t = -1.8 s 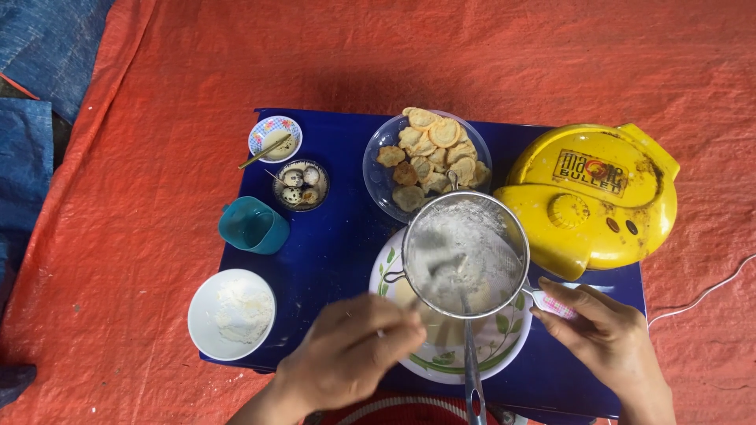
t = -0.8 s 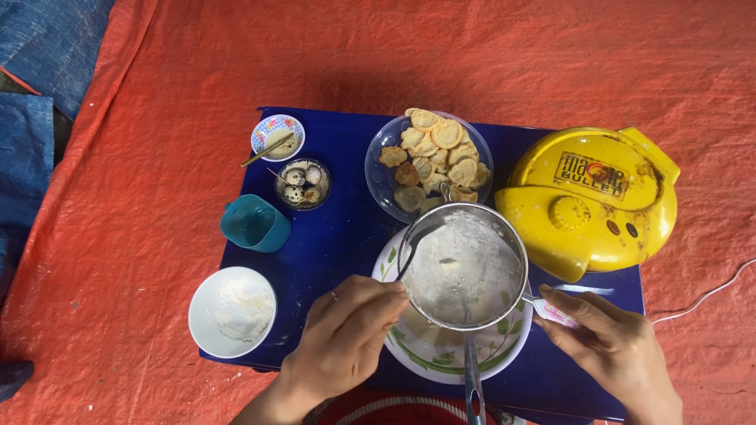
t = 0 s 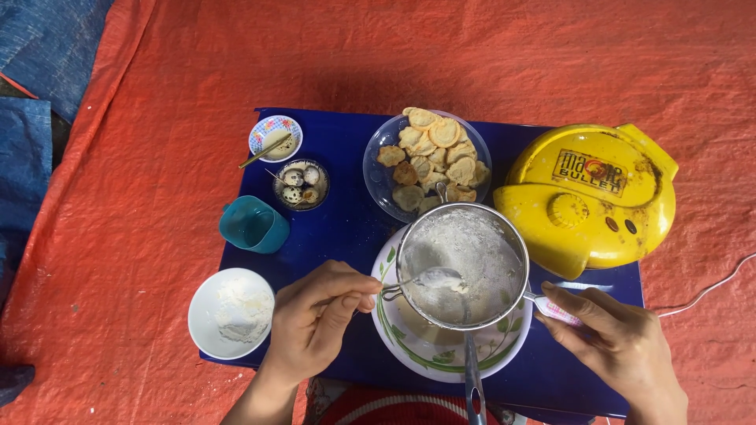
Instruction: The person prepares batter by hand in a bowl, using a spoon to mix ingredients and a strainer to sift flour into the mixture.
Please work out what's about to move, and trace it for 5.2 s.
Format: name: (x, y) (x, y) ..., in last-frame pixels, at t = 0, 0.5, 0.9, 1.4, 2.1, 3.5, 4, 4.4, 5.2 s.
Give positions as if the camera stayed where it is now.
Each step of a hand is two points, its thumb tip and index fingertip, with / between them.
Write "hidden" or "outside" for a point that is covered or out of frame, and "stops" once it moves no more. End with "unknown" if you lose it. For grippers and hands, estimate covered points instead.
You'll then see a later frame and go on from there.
mesh strainer with pink handle: (469, 268) (465, 280) (465, 276) (455, 280) (463, 276) (478, 258) (508, 213) (401, 150) (382, 172)
metal spoon: (411, 281) (417, 257) (414, 275) (414, 260) (415, 268) (410, 271) (356, 306) (345, 338) (317, 334)
left hand: (353, 295)/(373, 284) (382, 300)/(396, 291) (368, 292)/(383, 281) (380, 281)/(391, 267) (392, 310)/(401, 299) (369, 319)/(381, 307) (242, 294)/(268, 291) (232, 322)/(260, 318) (202, 329)/(226, 325)
right hand: (546, 326)/(548, 290) (543, 340)/(542, 300) (544, 333)/(544, 296) (531, 338)/(526, 304) (542, 334)/(542, 297) (550, 316)/(556, 283) (577, 316)/(569, 260) (418, 244)/(417, 206) (355, 241)/(361, 211)

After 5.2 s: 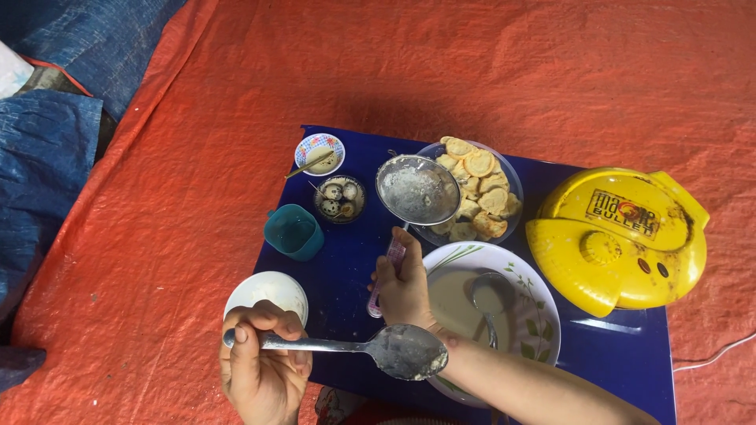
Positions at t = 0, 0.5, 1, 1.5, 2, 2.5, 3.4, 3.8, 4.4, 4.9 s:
mesh strainer with pink handle: (416, 196) (420, 202) (426, 198) (432, 186) stops
metal spoon: (348, 346) (348, 343) (348, 344) (383, 342) (415, 343) (430, 333) stops
teal plastic cup: (293, 231) (293, 231) (293, 231) (293, 231) (293, 231) (293, 231) (426, 229) (454, 217) (464, 214) (463, 211)
left hand: (244, 328)/(268, 327) (246, 327)/(268, 325) (244, 331)/(266, 331) (321, 356)/(345, 344) (409, 371)/(405, 352) (321, 249)/(281, 186) (425, 272)/(468, 235) (455, 254)/(511, 242) (488, 260)/(526, 245) (457, 263)/(514, 224)
right hand: (384, 260)/(392, 231) (370, 276)/(380, 241) (360, 282)/(368, 251) (363, 225)/(352, 204) (525, 285)/(513, 256) (676, 263)/(670, 263) (576, 329)/(576, 315) (569, 329)/(569, 315) stops

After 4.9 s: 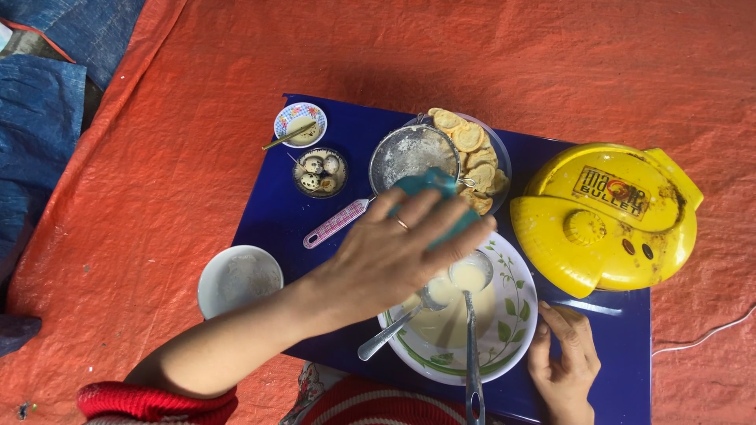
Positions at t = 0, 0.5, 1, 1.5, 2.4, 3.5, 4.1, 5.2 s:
metal spoon: (400, 323) (400, 323) (400, 323) (411, 321) (399, 276) (407, 308) (408, 285) (431, 295)
metal ladle: (470, 325) (471, 319) (505, 324) (527, 305) (543, 306) (522, 299) (550, 312) (498, 332)
teal plastic cup: (432, 203) (285, 199) (285, 212) (282, 220) stops
left hand: (429, 255)/(486, 217) (302, 221)/(281, 157) (298, 240)/(282, 183) (383, 365)/(394, 323) (387, 280)/(395, 276) (397, 306)/(407, 294) (392, 285)/(395, 273) (423, 306)/(428, 294)
right hand: (542, 324)/(542, 309) (482, 380)/(479, 359) (536, 367)/(522, 346) (553, 337)/(556, 323) (591, 312)/(571, 324) (585, 312)/(561, 318) (636, 346)/(605, 345) (508, 396)/(508, 384)

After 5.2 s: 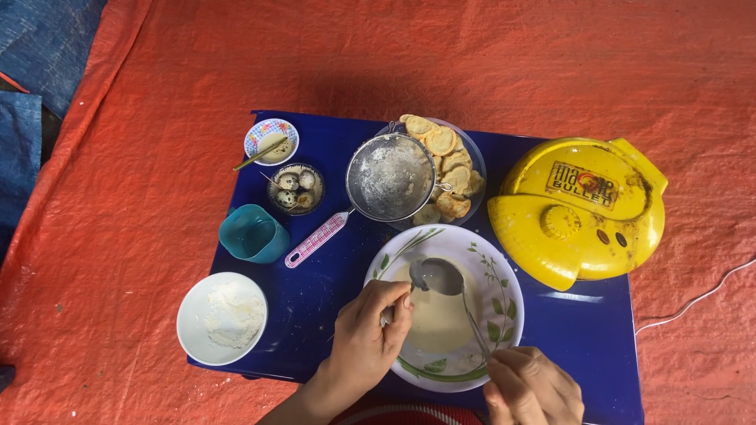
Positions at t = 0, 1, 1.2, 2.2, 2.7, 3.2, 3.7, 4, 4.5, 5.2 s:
metal spoon: (409, 290) (409, 299) (400, 291) (382, 276) (380, 278) (390, 286) (387, 279) (387, 279) (385, 276) (397, 281)
metal ladle: (471, 319) (484, 310) (497, 302) (503, 308) (509, 302) (492, 301) (495, 309) (487, 308) (505, 303) (487, 304)
left hand: (402, 302)/(407, 290) (391, 318)/(395, 302) (367, 292)/(370, 290) (324, 265)/(339, 265) (326, 266)/(341, 266) (337, 276)/(351, 273) (345, 273)/(357, 265) (342, 273)/(356, 267) (340, 277)/(355, 269) (369, 285)/(379, 271)
right hand: (490, 379)/(490, 368) (496, 359)/(496, 348) (532, 340)/(524, 336) (559, 349)/(541, 345) (557, 341)/(544, 337) (524, 337)/(518, 336) (550, 363)/(535, 354) (530, 355)/(516, 347) (557, 347)/(543, 343) (508, 339)/(507, 336)

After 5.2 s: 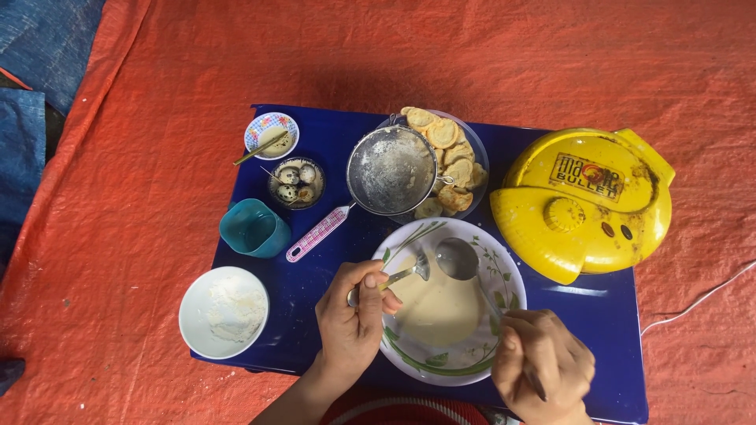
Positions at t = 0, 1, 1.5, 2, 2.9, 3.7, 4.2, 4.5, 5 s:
metal spoon: (398, 276) (396, 278) (423, 278) (410, 296) (432, 274) (390, 296) (390, 311) (410, 264) (412, 260)
metal ladle: (489, 300) (511, 288) (504, 285) (503, 289) (503, 333) (505, 292) (515, 300) (514, 327) (514, 318)
left hand: (369, 281)/(380, 267) (345, 277)/(362, 270) (399, 318)/(417, 298) (386, 321)/(403, 305) (409, 283)/(424, 267) (386, 313)/(393, 287) (384, 302)/(394, 277) (401, 287)/(412, 269) (402, 283)/(410, 272)
right hand: (510, 335)/(509, 332) (564, 302)/(552, 301) (553, 293)/(542, 295) (534, 316)/(530, 318) (564, 335)/(559, 352) (542, 297)/(545, 304) (572, 302)/(554, 317) (574, 322)/(550, 343) (577, 312)/(554, 332)

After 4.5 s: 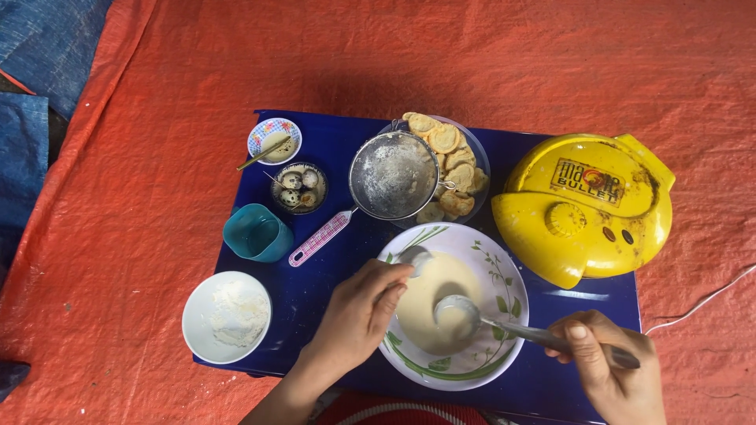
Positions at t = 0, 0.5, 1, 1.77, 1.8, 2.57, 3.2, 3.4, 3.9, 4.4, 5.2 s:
metal spoon: (409, 267) (411, 262) (380, 308) (400, 267) (405, 266) (378, 293) (392, 271) (443, 280) (390, 282) (418, 273) (393, 286)
metal ladle: (513, 329) (512, 320) (497, 282) (525, 321) (523, 324) (490, 283) (527, 324) (498, 337) (522, 318) stops
left hand: (400, 290)/(411, 271) (401, 285)/(409, 274) (373, 313)/(378, 301) (390, 283)/(396, 273) (396, 283)/(402, 274) (369, 294)/(373, 293) (382, 280)/(388, 273) (426, 300)/(435, 294) (391, 320)/(393, 319) (396, 307)/(420, 302) (384, 312)/(396, 309)
right hand: (572, 324)/(549, 346) (575, 314)/(552, 334) (545, 291)/(533, 294) (579, 328)/(559, 341) (576, 330)/(556, 345) (541, 297)/(529, 301) (587, 327)/(565, 343) (555, 339)/(536, 361) (572, 327)/(558, 335) (569, 338)/(559, 344) (564, 339)/(557, 346)

